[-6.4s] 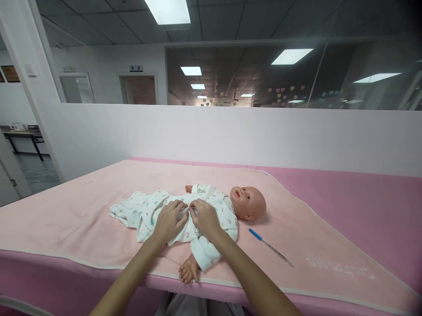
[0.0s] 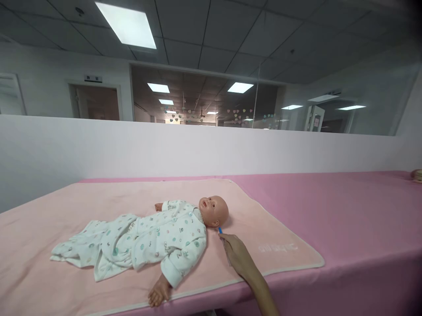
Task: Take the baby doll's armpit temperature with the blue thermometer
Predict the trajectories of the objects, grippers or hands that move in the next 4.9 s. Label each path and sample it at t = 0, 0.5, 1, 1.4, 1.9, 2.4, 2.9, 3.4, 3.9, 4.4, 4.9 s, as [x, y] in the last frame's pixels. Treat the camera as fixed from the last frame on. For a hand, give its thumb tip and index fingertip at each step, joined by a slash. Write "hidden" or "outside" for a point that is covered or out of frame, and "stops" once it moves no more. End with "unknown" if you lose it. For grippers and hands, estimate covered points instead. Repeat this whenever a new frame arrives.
right hand: [227, 241]/[217, 236] [227, 248]/[217, 237] [223, 239]/[213, 235] [189, 212]/[182, 211] [192, 218]/[186, 211] [192, 218]/[187, 209] [188, 219]/[186, 207] [191, 216]/[186, 210] [191, 217]/[186, 212] [182, 219]/[177, 217] [181, 218]/[176, 219]

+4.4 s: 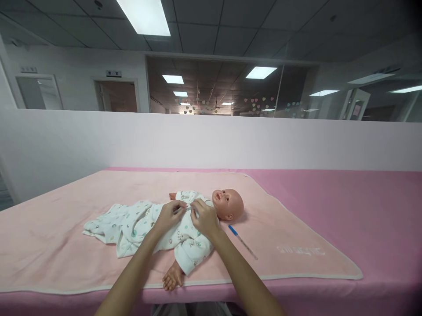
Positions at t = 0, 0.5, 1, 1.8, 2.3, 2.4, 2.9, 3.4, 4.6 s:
left hand: [184, 209]/[187, 208] [185, 211]/[190, 208] [184, 207]/[187, 208] [170, 219]/[173, 219] [170, 216]/[172, 216] [170, 215]/[172, 215] [169, 214]/[171, 216] [169, 214]/[171, 216] [189, 185]/[191, 186]
right hand: [195, 209]/[191, 206] [194, 208]/[189, 208] [195, 208]/[189, 206] [196, 207]/[189, 206] [196, 207]/[189, 207] [196, 207]/[190, 207] [196, 208]/[190, 207] [196, 207]/[190, 207] [236, 228]/[233, 224]

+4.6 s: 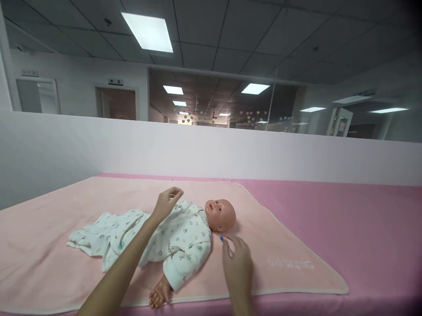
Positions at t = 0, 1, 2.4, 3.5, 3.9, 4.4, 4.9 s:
blue-tipped thermometer: [232, 252] [196, 208] hidden hidden hidden hidden hidden
left hand: [182, 194]/[184, 196] [183, 202]/[184, 205] [180, 211]/[174, 210] [180, 209]/[176, 206] stops
right hand: [227, 240]/[225, 235] [201, 208]/[197, 209] [199, 213]/[194, 208] [229, 202]/[226, 205] [227, 204]/[221, 201] [225, 205]/[221, 205] [227, 204]/[223, 205]

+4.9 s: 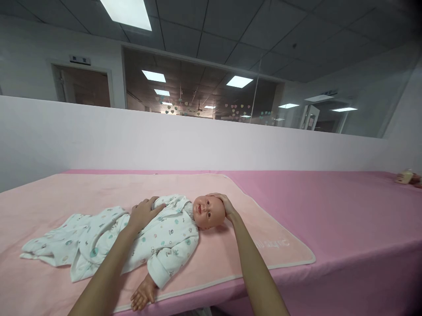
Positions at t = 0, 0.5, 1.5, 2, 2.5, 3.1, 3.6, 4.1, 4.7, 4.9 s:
blue-tipped thermometer: hidden hidden hidden hidden hidden hidden hidden hidden [185, 200] [172, 198]
left hand: [165, 204]/[160, 200] [165, 203]/[161, 200] [157, 205]/[160, 199] [157, 205]/[160, 199] [157, 205]/[158, 198] [167, 204]/[169, 201] [171, 201]/[171, 209] [167, 199]/[163, 211] [174, 212]/[176, 212] [164, 201]/[163, 210]
right hand: [214, 195]/[210, 197] [214, 194]/[209, 197] [214, 196]/[209, 195] [214, 194]/[209, 191] [215, 193]/[210, 189] [221, 190]/[217, 193] [176, 215]/[173, 217] [179, 206]/[176, 208] [199, 187]/[192, 192] unknown

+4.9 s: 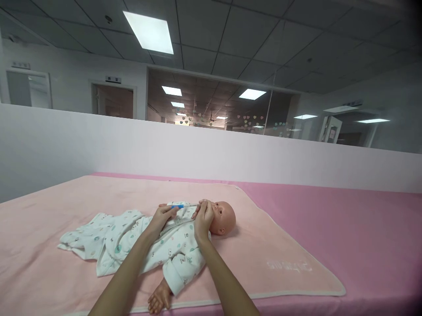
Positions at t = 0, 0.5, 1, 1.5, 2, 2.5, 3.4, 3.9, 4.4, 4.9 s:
blue-tipped thermometer: [187, 206] [185, 209] [234, 242] [243, 259] stops
left hand: [179, 208]/[178, 217] [174, 204]/[174, 212] [184, 209]/[184, 218] [194, 218]/[196, 217] [191, 215]/[195, 213] [194, 218]/[197, 214] [193, 218]/[197, 215] [193, 218]/[194, 207] [192, 218]/[192, 208] [187, 215]/[189, 211]

